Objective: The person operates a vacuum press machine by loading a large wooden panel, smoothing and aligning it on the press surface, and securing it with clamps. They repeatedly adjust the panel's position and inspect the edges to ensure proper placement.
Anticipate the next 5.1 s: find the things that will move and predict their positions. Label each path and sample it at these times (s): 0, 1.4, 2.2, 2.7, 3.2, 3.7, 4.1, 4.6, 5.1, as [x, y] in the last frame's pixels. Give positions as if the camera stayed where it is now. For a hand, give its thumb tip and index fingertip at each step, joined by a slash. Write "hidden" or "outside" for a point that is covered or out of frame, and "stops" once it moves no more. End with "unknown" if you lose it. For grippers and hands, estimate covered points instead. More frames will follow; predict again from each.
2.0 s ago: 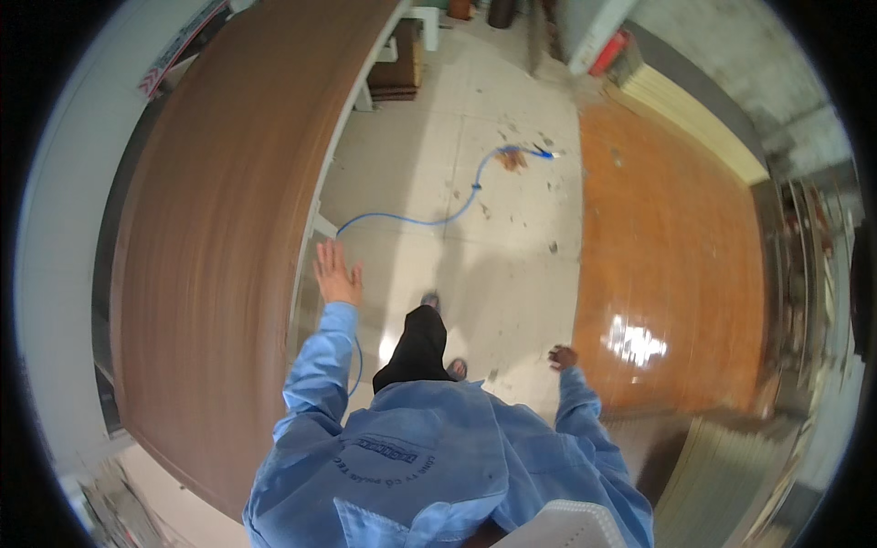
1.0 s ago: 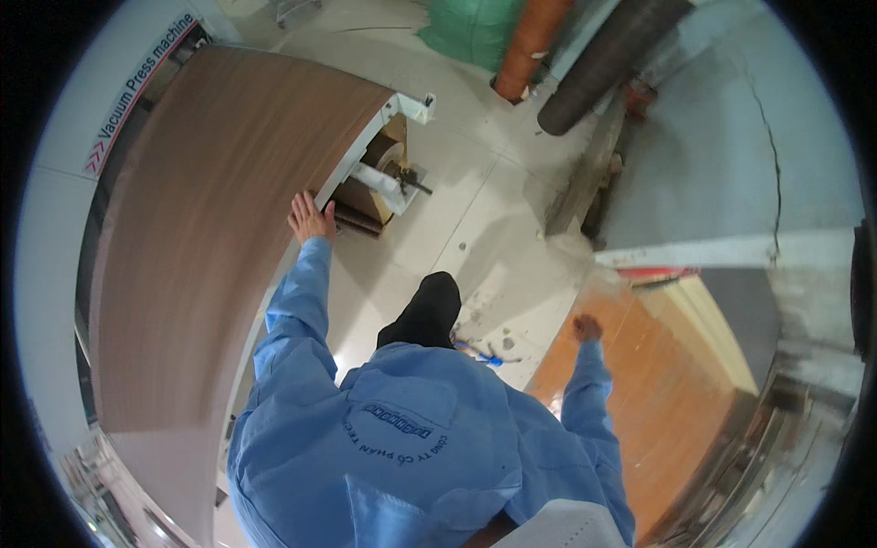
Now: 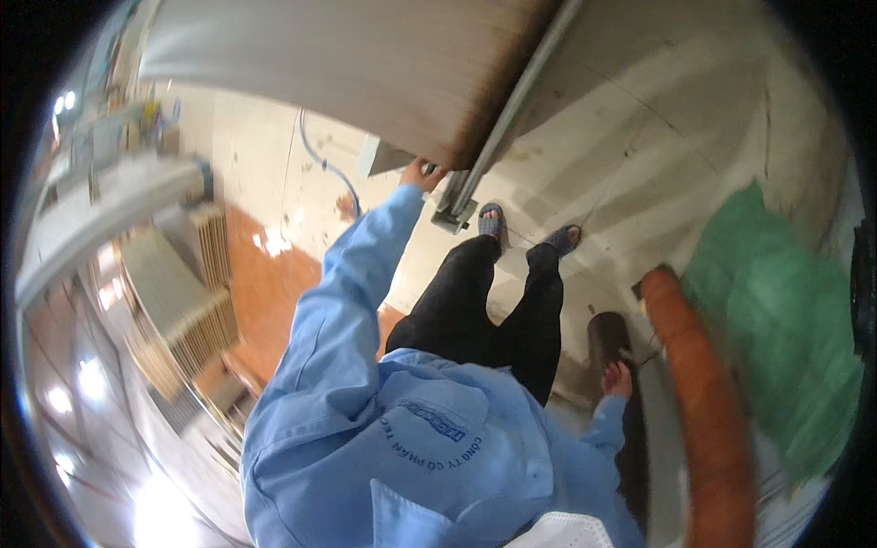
left hand: [445, 169]/[433, 157] [464, 141]/[446, 133] [465, 152]/[444, 138] [467, 141]/[440, 132] [456, 147]/[440, 136] [465, 149]/[443, 137] [467, 148]/[446, 136] [470, 150]/[448, 137] [458, 141]/[437, 132]
right hand: [621, 365]/[612, 362] [592, 319]/[591, 324] [585, 316]/[582, 320] [588, 310]/[585, 315] stops

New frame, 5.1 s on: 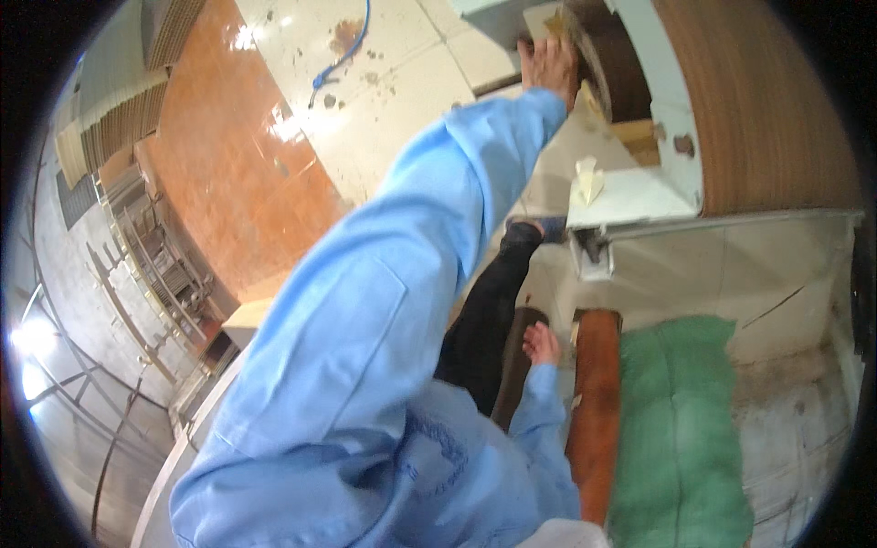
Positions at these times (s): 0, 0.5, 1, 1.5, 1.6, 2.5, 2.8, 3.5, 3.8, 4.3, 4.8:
left hand: [576, 71]/[561, 40] [578, 84]/[562, 50] [581, 90]/[563, 55] [577, 77]/[553, 41] [578, 74]/[553, 34] [580, 84]/[566, 65] [580, 70]/[568, 53] [578, 70]/[561, 38] [581, 79]/[560, 45] [577, 76]/[555, 40] [579, 85]/[566, 58]

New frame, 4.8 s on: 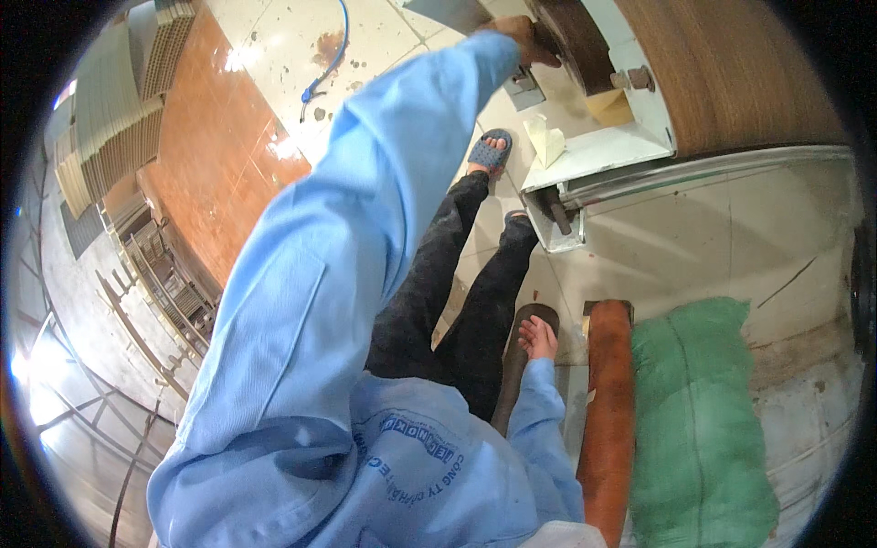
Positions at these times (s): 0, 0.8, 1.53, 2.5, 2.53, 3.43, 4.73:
roll of wood-grain film on a spindle: [570, 41] [562, 43] [562, 40] [514, 64] [508, 63] hidden hidden

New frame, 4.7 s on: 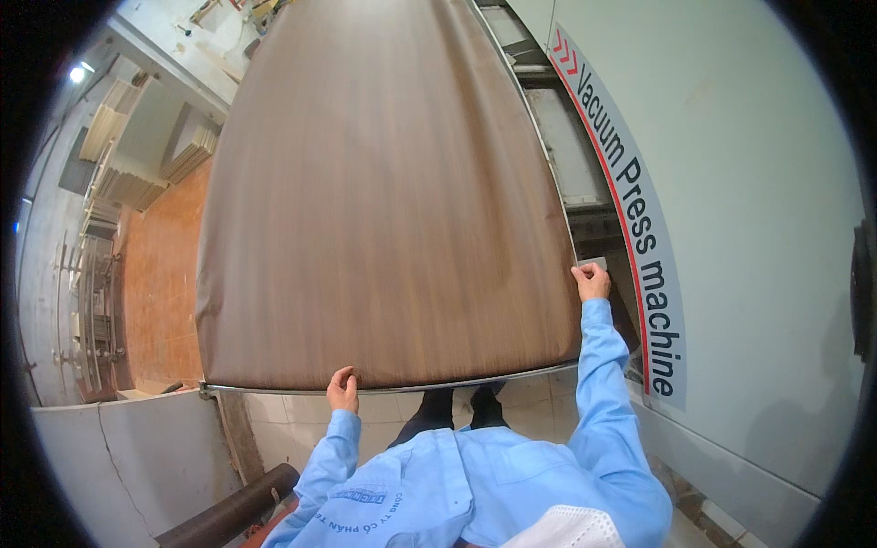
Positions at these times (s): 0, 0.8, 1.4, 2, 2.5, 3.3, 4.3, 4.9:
brown wood-grain film sheet: [384, 178] [378, 186] [384, 204] [377, 248] [361, 198] [362, 195] [379, 205] [357, 241]
left hand: [352, 377]/[351, 368] [354, 384]/[334, 367] [324, 378]/[335, 387] [334, 386]/[338, 390] [245, 406]/[246, 409] [226, 366]/[226, 368] [214, 361]/[217, 367] [205, 366]/[208, 373]
right hand: [573, 269]/[582, 270] [581, 268]/[585, 270] [587, 310]/[593, 313] [589, 322]/[596, 321] [604, 321]/[617, 312] [493, 389]/[499, 389] [570, 370]/[577, 371] [611, 333]/[619, 334]

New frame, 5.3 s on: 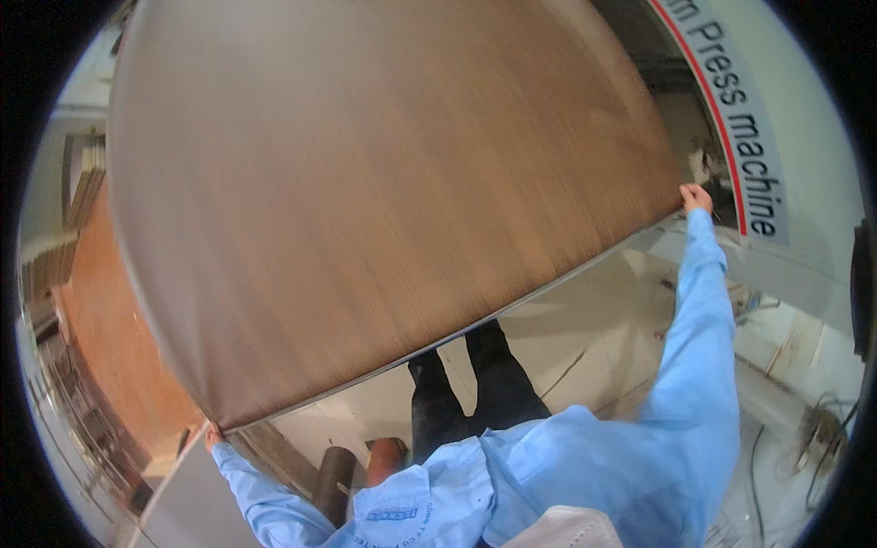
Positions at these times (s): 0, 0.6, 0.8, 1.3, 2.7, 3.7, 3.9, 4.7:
brown wood-grain film sheet: [370, 158] [345, 126] outside stops
left hand: [209, 410]/[213, 414] [218, 402]/[199, 404] [252, 366]/[227, 356] [360, 480]/[363, 481] [219, 454]/[224, 452] [87, 248]/[91, 248] [89, 228]/[93, 228] [91, 88]/[94, 89]
right hand: [680, 186]/[683, 187] [672, 167]/[679, 156] [563, 99]/[574, 64] [403, 247]/[383, 206] [154, 288]/[145, 267] [139, 199]/[141, 203] [116, 118]/[119, 121] [137, 25]/[137, 31]

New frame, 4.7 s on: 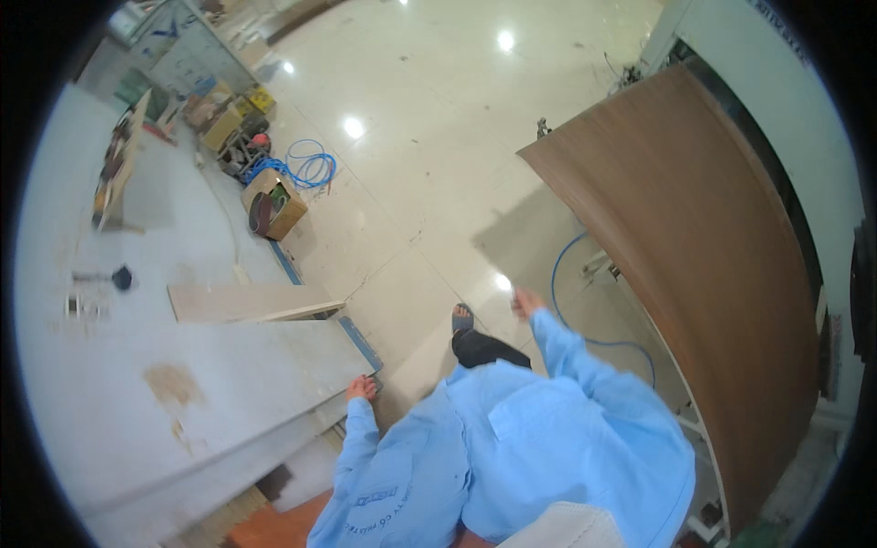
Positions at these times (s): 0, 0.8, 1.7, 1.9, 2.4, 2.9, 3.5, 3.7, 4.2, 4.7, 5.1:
brown wood-grain film sheet: [713, 247] [713, 247] [713, 247] [713, 247] [713, 247] [698, 112] [685, 106] [685, 108] [695, 103] [700, 108] [704, 116]
metal toggle clamp: [544, 129] [550, 167] [543, 133] stops
metal toggle clamp: hidden hidden [623, 133] [618, 121] [628, 81] stops
metal toggle clamp: hidden hidden [666, 71] [666, 71] [666, 71] [653, 82] [646, 82] [639, 77] [657, 63] stops
left hand: [361, 373]/[365, 373] [314, 118]/[314, 125] [504, 46]/[503, 50] [512, 25]/[511, 28] [625, 53]/[629, 56] [642, 90]/[648, 94] [643, 87]/[644, 87] [639, 80]/[642, 83] [670, 64]/[668, 67] stops
right hand: [518, 288]/[513, 298] [540, 174]/[542, 184] [587, 119]/[599, 134] [615, 120]/[614, 127] [591, 97]/[589, 105] [656, 80]/[651, 82] [652, 77]/[648, 79] stops

